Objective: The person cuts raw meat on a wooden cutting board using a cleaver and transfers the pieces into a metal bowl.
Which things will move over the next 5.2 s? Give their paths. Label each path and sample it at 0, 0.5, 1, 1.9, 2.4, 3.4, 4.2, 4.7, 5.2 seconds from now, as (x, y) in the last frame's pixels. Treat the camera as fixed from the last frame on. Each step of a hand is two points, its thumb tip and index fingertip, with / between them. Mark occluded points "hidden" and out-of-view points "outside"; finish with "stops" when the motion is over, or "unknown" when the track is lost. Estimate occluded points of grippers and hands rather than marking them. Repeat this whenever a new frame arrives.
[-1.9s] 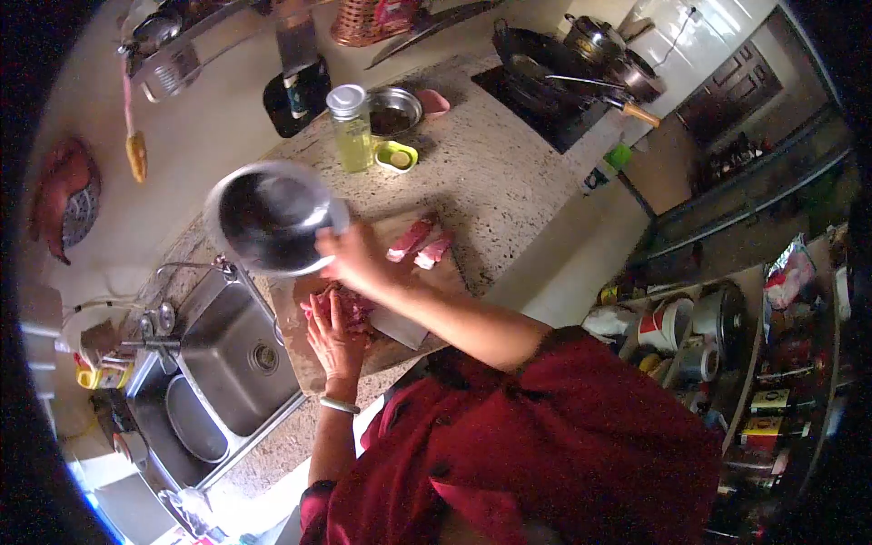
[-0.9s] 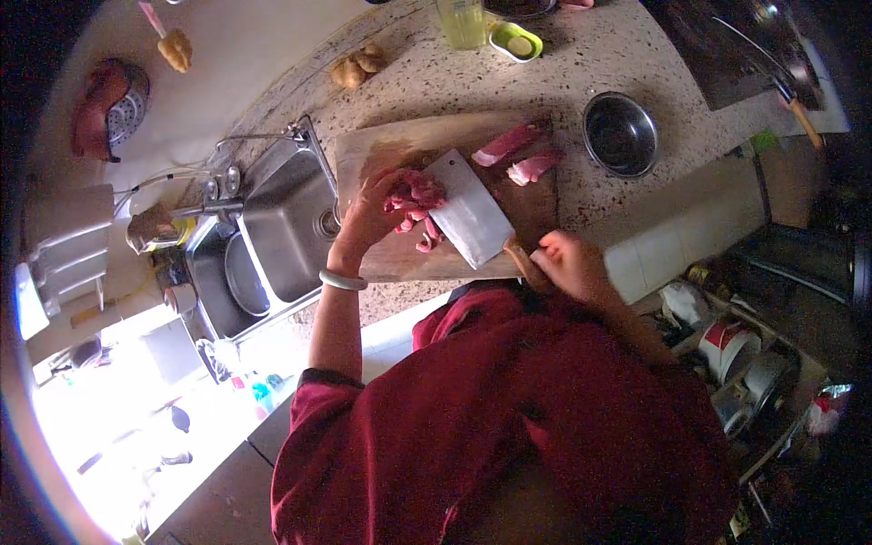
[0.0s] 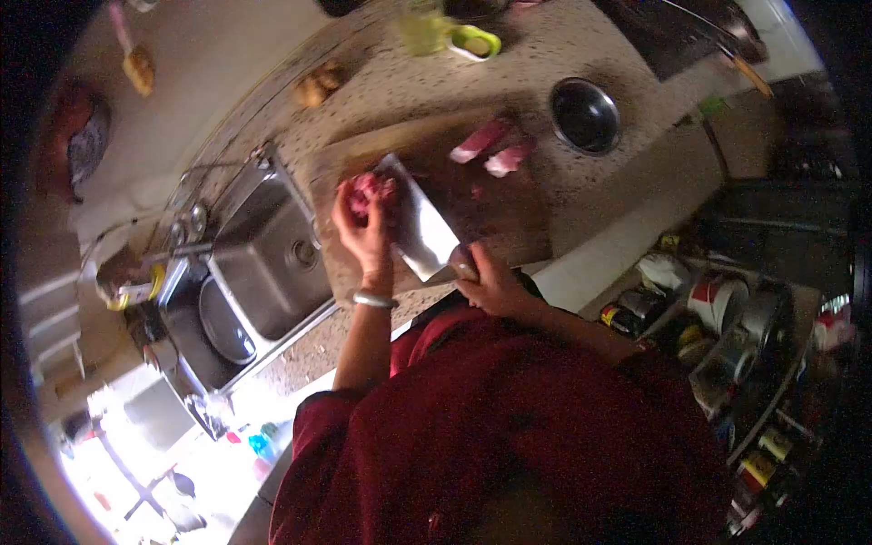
cleaver with wooden handle: (418, 223) (587, 162) (647, 129) (580, 173) (582, 199) (526, 218) (620, 210) (652, 200) (669, 180)
pile of sliced raw meat: (372, 195) (562, 106) (590, 113) stops
handful of raw meat scraps: hidden (426, 170) (426, 170) (431, 189) (418, 204) (391, 237) (406, 235) (446, 224) hidden
left hand: (373, 196)/(345, 183) (588, 123)/(564, 74) (588, 106)/(588, 90) (428, 194)/(434, 177) (475, 201)/(479, 180) (387, 237)/(392, 225) (413, 240)/(415, 233) (454, 223)/(455, 220) (601, 128)/(598, 123)
right hand: (458, 279)/(461, 254) (596, 240)/(610, 213) (660, 202)/(673, 184) (588, 258)/(593, 236) (574, 290)/(584, 271) (537, 307)/(544, 285) (603, 299)/(613, 280) (643, 271)/(649, 259) (659, 246)/(664, 234)

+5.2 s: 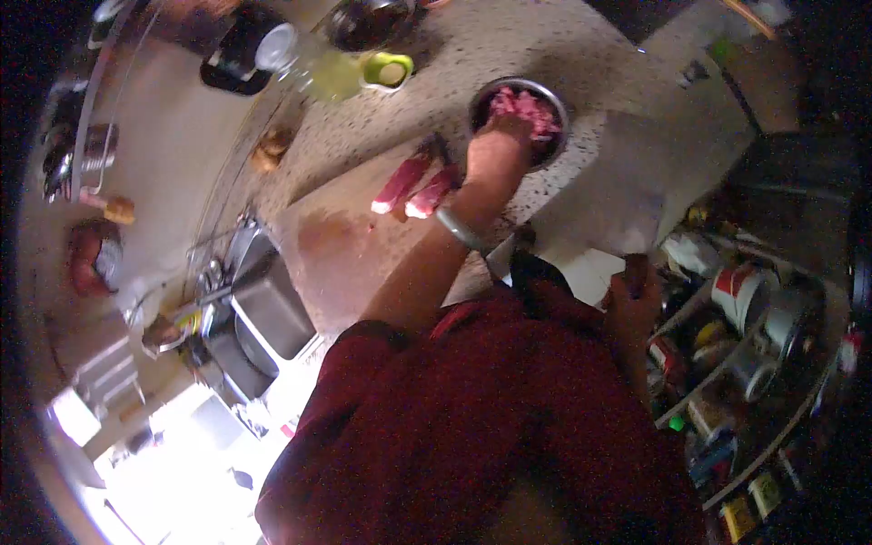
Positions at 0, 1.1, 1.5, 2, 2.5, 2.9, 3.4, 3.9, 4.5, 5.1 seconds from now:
cleaver with wooden handle: (634, 185) (478, 163) (383, 227) (338, 255) (348, 252) (336, 271) (356, 267) (324, 268) (356, 257) (309, 250)
long strip of raw meat: (402, 181) (379, 169) (349, 262) (346, 268) (338, 283) (325, 278) hidden hidden (343, 262) (339, 262)
left hand: (523, 143)/(522, 135) (386, 199)/(382, 185) (346, 275)/(348, 267) (344, 287)/(328, 273) (318, 290)/(346, 280) (336, 294)/(323, 281) (339, 282)/(324, 262) (338, 279)/(334, 271) (352, 280)/(341, 263) (349, 278)/(341, 264)
right hand: (616, 275)/(628, 256) (499, 260)/(498, 250) (414, 277)/(425, 274) (368, 292)/(388, 297) (382, 281)/(399, 286) (371, 281)/(372, 271) (397, 268)/(376, 256) (366, 258)/(347, 253) (391, 275)/(386, 257) (343, 259)/(350, 251)

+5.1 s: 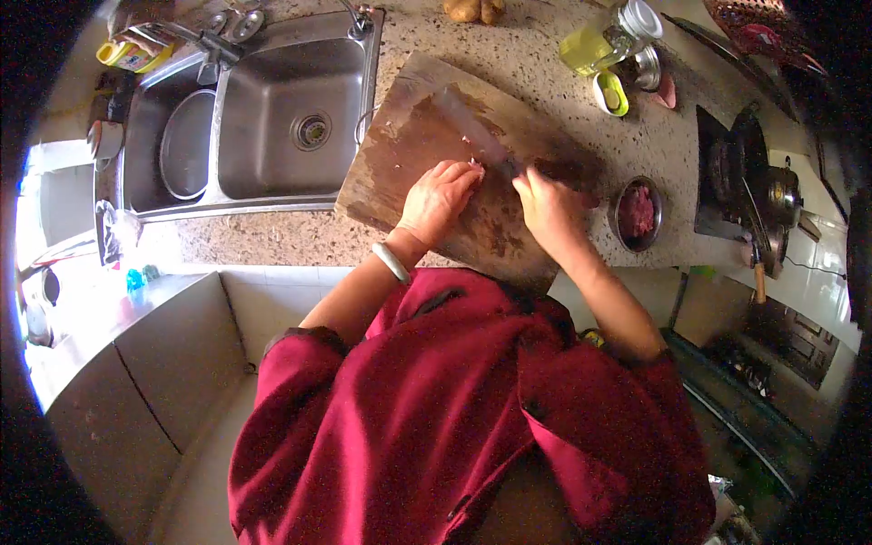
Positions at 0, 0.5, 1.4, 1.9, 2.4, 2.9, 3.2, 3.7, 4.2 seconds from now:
cleaver with wooden handle: (477, 132) (413, 111) (398, 101) (494, 187) (475, 141) (430, 141) (472, 111) (456, 170) (424, 142)
left hand: (474, 192)/(481, 174) (466, 194)/(470, 184) (466, 197)/(472, 183) (461, 200)/(470, 178) (469, 204)/(477, 182) (465, 199)/(468, 185) (466, 204)/(471, 180) (463, 199)/(467, 185) (467, 203)/(469, 187)
right hand: (519, 182)/(524, 180) (452, 142)/(459, 140) (437, 129)/(448, 132) (528, 231)/(536, 222) (517, 191)/(528, 196) (462, 175)/(469, 175) (506, 159)/(517, 166) (504, 215)/(508, 205) (464, 169)/(472, 173)

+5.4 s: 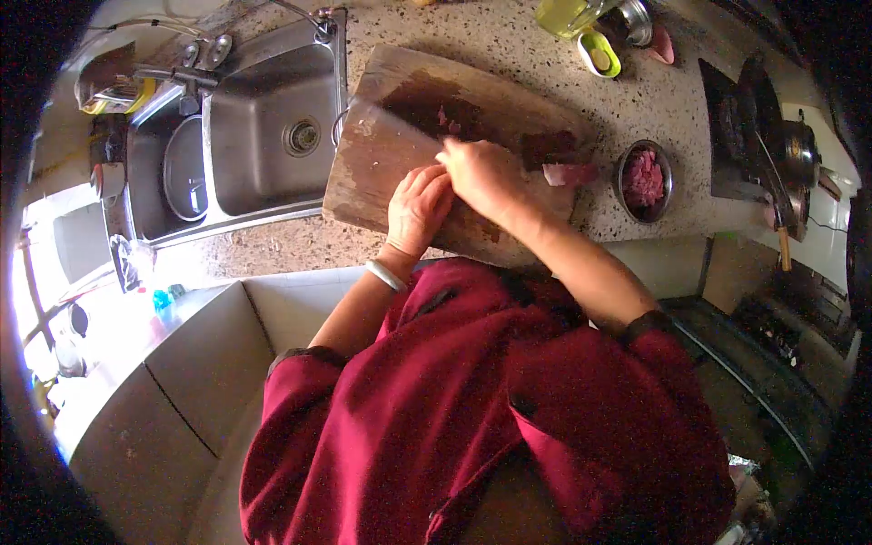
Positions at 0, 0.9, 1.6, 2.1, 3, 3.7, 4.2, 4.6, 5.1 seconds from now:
cleaver with wooden handle: (396, 129) (458, 184) (473, 202) (456, 182) (423, 168) (441, 119) (425, 172) (406, 165) (459, 164)
long strip of raw meat: hidden hidden hidden hidden hidden (450, 186) (439, 193) (432, 198) (422, 205)
left hand: (449, 193)/(450, 176) (446, 195)/(448, 178) (447, 197)/(450, 168) (446, 194)/(447, 175) (447, 197)/(447, 178) (445, 202)/(446, 183) (443, 199)/(443, 183) (443, 201)/(442, 186) (414, 200)/(405, 178)
right hand: (443, 154)/(453, 158) (505, 228)/(506, 216) (517, 235)/(521, 226) (502, 221)/(507, 210) (486, 209)/(485, 196) (488, 173)/(496, 176) (484, 210)/(481, 193) (463, 196)/(469, 193) (520, 196)/(520, 179)

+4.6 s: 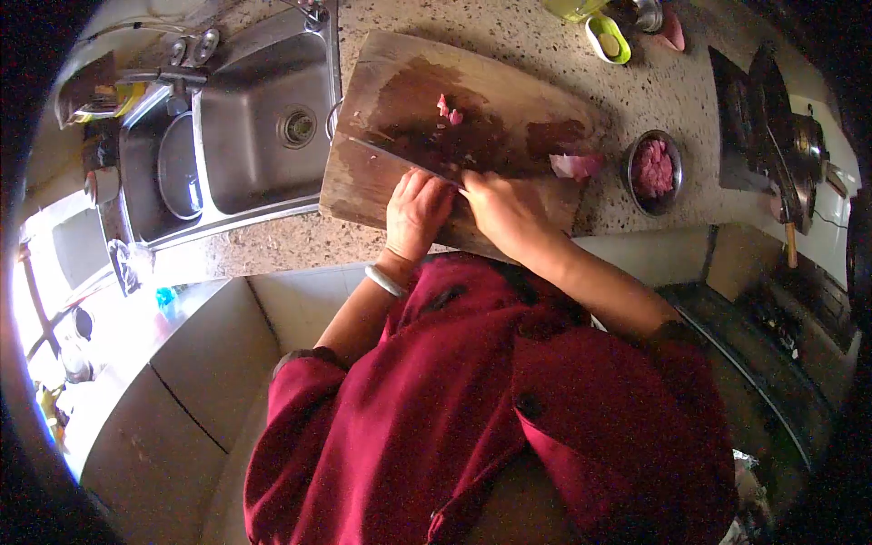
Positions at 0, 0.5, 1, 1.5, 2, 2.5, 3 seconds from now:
cleaver with wooden handle: (405, 159) (461, 160) (520, 248) (605, 237) (653, 233) (680, 234) (667, 257)
left hand: (445, 195)/(444, 180) (414, 197)/(404, 175) (470, 155)/(490, 130) (526, 117)/(532, 112) (673, 203)/(681, 197) (668, 172)/(675, 169) (706, 172)/(708, 161)
right hand: (466, 192)/(472, 188) (527, 194)/(527, 176) (595, 266)/(586, 253) (647, 275)/(654, 254) (678, 234)/(689, 235) (698, 250)/(709, 249) (697, 267)/(706, 260)

